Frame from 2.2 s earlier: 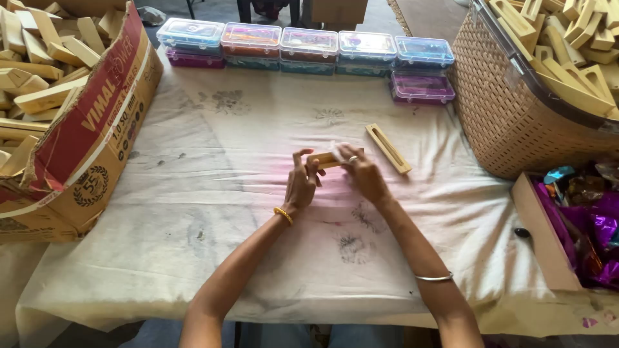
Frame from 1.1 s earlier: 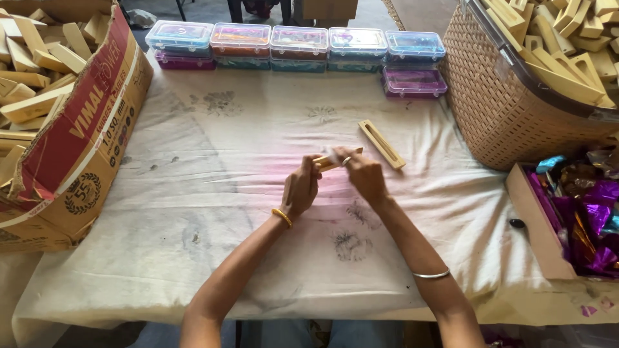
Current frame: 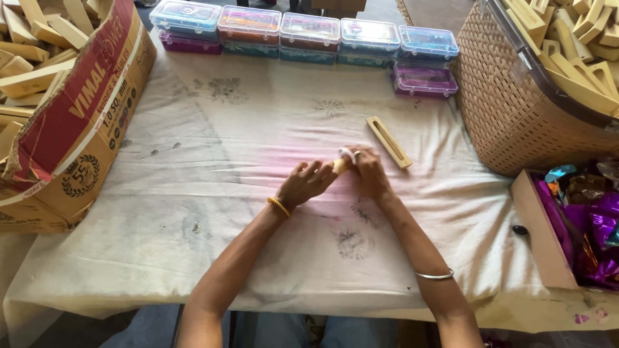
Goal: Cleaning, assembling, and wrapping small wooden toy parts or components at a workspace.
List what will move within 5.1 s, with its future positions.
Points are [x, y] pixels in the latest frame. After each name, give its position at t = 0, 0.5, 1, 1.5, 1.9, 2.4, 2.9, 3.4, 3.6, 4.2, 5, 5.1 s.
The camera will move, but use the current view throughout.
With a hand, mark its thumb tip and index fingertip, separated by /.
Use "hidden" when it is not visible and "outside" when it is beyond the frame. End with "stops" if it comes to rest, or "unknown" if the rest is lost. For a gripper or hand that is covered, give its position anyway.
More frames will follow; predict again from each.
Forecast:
slotted wooden piece: [337, 167] [342, 166] [340, 172] [348, 171] [347, 171] [353, 170] [345, 165] [344, 164] [343, 162] [340, 143] [328, 158] [330, 159]
small white cloth: [347, 155] [345, 164] [342, 172] [370, 154] [365, 154] [372, 147] [366, 137] [364, 140] [363, 141] [350, 158] [342, 156] [333, 155]
left hand: [329, 171]/[329, 170] [331, 175]/[338, 166] [333, 177]/[336, 167] [331, 180]/[344, 164] [332, 182]/[341, 166] [350, 197]/[347, 165] [349, 197]/[339, 156] [347, 196]/[337, 154] [347, 196]/[336, 151] [333, 173]/[325, 144] [316, 154]/[316, 159] [322, 161]/[321, 162]
right hand: [344, 158]/[343, 152] [335, 166]/[331, 165] [335, 170]/[331, 173] [379, 142]/[370, 141] [380, 142]/[365, 147] [384, 145]/[366, 141] [368, 144]/[372, 135] [364, 147]/[360, 149] [357, 153]/[354, 153] [344, 156]/[339, 166] [340, 161]/[341, 151] [331, 166]/[332, 158]

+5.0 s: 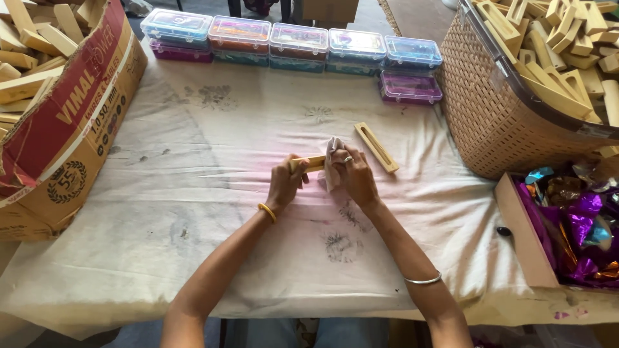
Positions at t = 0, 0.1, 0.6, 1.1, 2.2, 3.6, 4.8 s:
slotted wooden piece: [319, 163] [321, 164] [323, 167] [321, 165] [339, 186] [333, 178] [339, 168]
small white cloth: [333, 161] [324, 160] [334, 158] [337, 167] [350, 164] [346, 157] [320, 165]
left hand: [308, 159]/[307, 164] [314, 165]/[313, 166] [315, 169]/[312, 163] [315, 170]/[313, 164] [334, 198]/[340, 167] [327, 178]/[321, 181] [311, 172]/[312, 151]
right hand: [331, 165]/[332, 156] [322, 171]/[323, 163] [334, 163]/[333, 153] [339, 165]/[336, 155] [356, 155]/[355, 153] [353, 151]/[352, 150] [323, 170]/[318, 155]

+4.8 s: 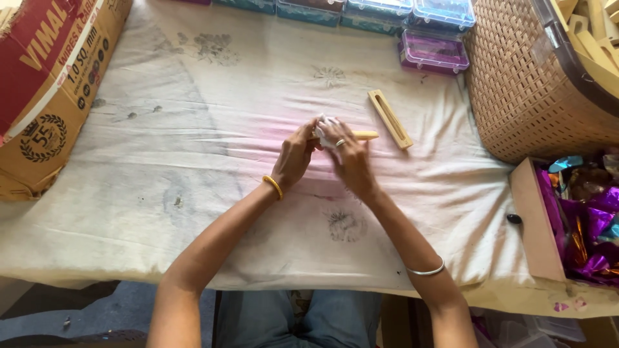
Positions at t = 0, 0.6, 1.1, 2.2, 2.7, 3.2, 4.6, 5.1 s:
slotted wooden piece: [346, 135] [341, 128] [333, 140] [332, 136] [327, 140] [322, 140] [324, 136] [328, 140]
small white cloth: [326, 130] [328, 130] [350, 130] [323, 150] [323, 139] [328, 133] [343, 131] [345, 127]
left hand: [315, 137]/[318, 114] [319, 137]/[316, 111] [322, 148]/[329, 138] [310, 144]/[322, 119] [314, 142]/[316, 116] [304, 120]/[312, 119] [317, 135]/[315, 132] [322, 143]/[325, 132]
right hand: [328, 137]/[325, 120] [342, 129]/[337, 124] [354, 138]/[347, 118] [317, 153]/[310, 133] [333, 140]/[323, 122] [334, 141]/[333, 132] [346, 138]/[346, 130] [342, 140]/[340, 115]

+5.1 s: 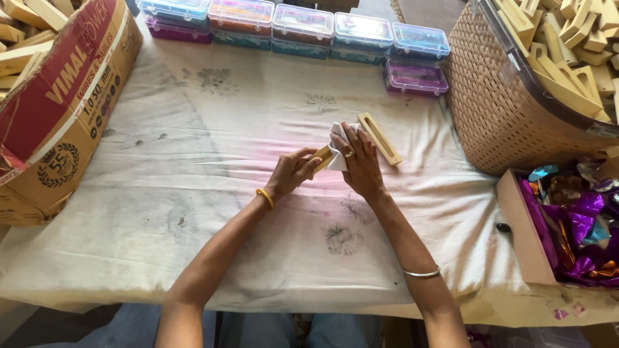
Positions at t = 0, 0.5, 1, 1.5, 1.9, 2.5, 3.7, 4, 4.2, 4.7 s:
slotted wooden piece: [324, 158] [334, 169] [329, 167] [314, 154] [312, 151] [322, 157] [348, 145] [341, 135] [348, 142] [337, 132]
small white cloth: [339, 145] [349, 153] [344, 158] [329, 154] [329, 155] [349, 149] [344, 157] [329, 141] [345, 141] [330, 140]
left hand: [319, 161]/[321, 151] [327, 174]/[331, 159] [327, 173]/[320, 164] [314, 157]/[302, 152] [313, 156]/[300, 154] [316, 163]/[308, 160] [319, 166]/[328, 145] [321, 167]/[322, 149] [328, 173]/[330, 149] [318, 162]/[317, 139]
right hand: [337, 157]/[334, 134] [349, 147]/[354, 147] [343, 150]/[353, 155] [332, 157]/[327, 139] [328, 158]/[326, 140] [358, 144]/[355, 147] [341, 158]/[331, 153] [337, 159]/[334, 136] [341, 152]/[343, 132] [339, 153]/[342, 146]

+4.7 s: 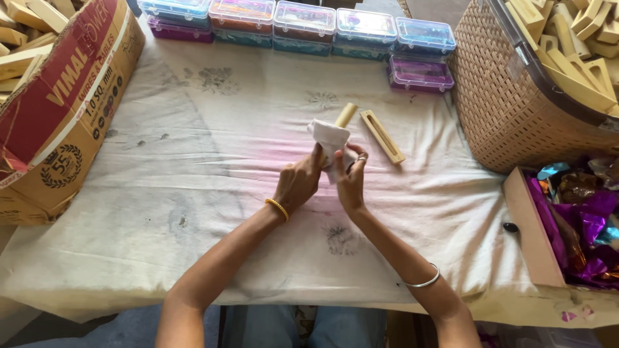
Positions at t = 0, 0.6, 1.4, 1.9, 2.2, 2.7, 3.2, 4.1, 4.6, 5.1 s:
slotted wooden piece: [336, 131] [349, 168] [349, 163] [362, 150] [359, 162] [359, 140] [332, 168] [345, 170] [313, 159] [337, 167]
small white cloth: [329, 140] [364, 147] [356, 149] [355, 152] [373, 140] [349, 151] [338, 168] [332, 166] [343, 162] [358, 153]
left hand: [317, 162]/[316, 139] [340, 183]/[340, 162] [329, 164]/[328, 185] [341, 187]/[340, 180] [345, 191]/[335, 183] [339, 181]/[329, 159] [328, 173]/[323, 157] [327, 170]/[319, 170] [297, 147]/[296, 154] [326, 179]/[322, 171]
right hand: [338, 153]/[341, 146] [384, 136]/[358, 142] [360, 145]/[342, 146] [354, 148]/[341, 150] [375, 133]/[363, 135] [345, 148]/[338, 149] [323, 173]/[329, 157] [337, 161]/[336, 155] [332, 168]/[341, 149] [370, 136]/[358, 159]

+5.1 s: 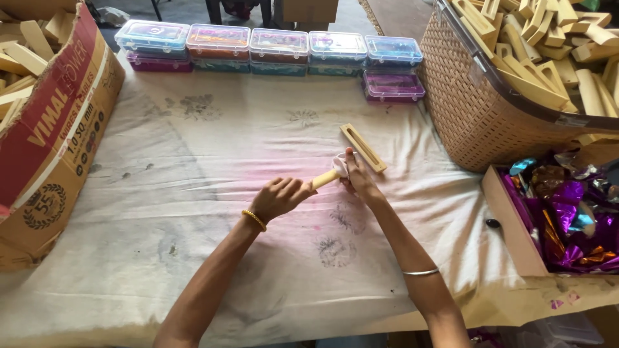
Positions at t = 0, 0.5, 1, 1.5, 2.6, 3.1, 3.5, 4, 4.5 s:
slotted wooden piece: [322, 180] [322, 178] [280, 158] [260, 152] stops
slotted wooden piece: [364, 148] [364, 148] [361, 145] [331, 156] [308, 173] [312, 176] [313, 175] [313, 177] [318, 173]
small white cloth: [341, 166] [349, 162] [360, 152] [343, 163] [324, 162] [318, 168] [326, 162] [323, 165] [307, 173]
left hand: [312, 193]/[307, 185] [301, 182]/[306, 173] [261, 161]/[257, 155] [281, 170]/[264, 142] [307, 185]/[298, 165] [307, 186]/[301, 169] [307, 187]/[303, 168] [309, 189]/[303, 169] [309, 190]/[299, 173]
right hand: [351, 149]/[342, 172] [347, 154]/[349, 155] [355, 160]/[363, 143] [344, 165]/[346, 154] [331, 169]/[325, 166] [324, 172]/[320, 169] [328, 169]/[326, 162] [330, 163]/[328, 158] [303, 181]/[302, 175]

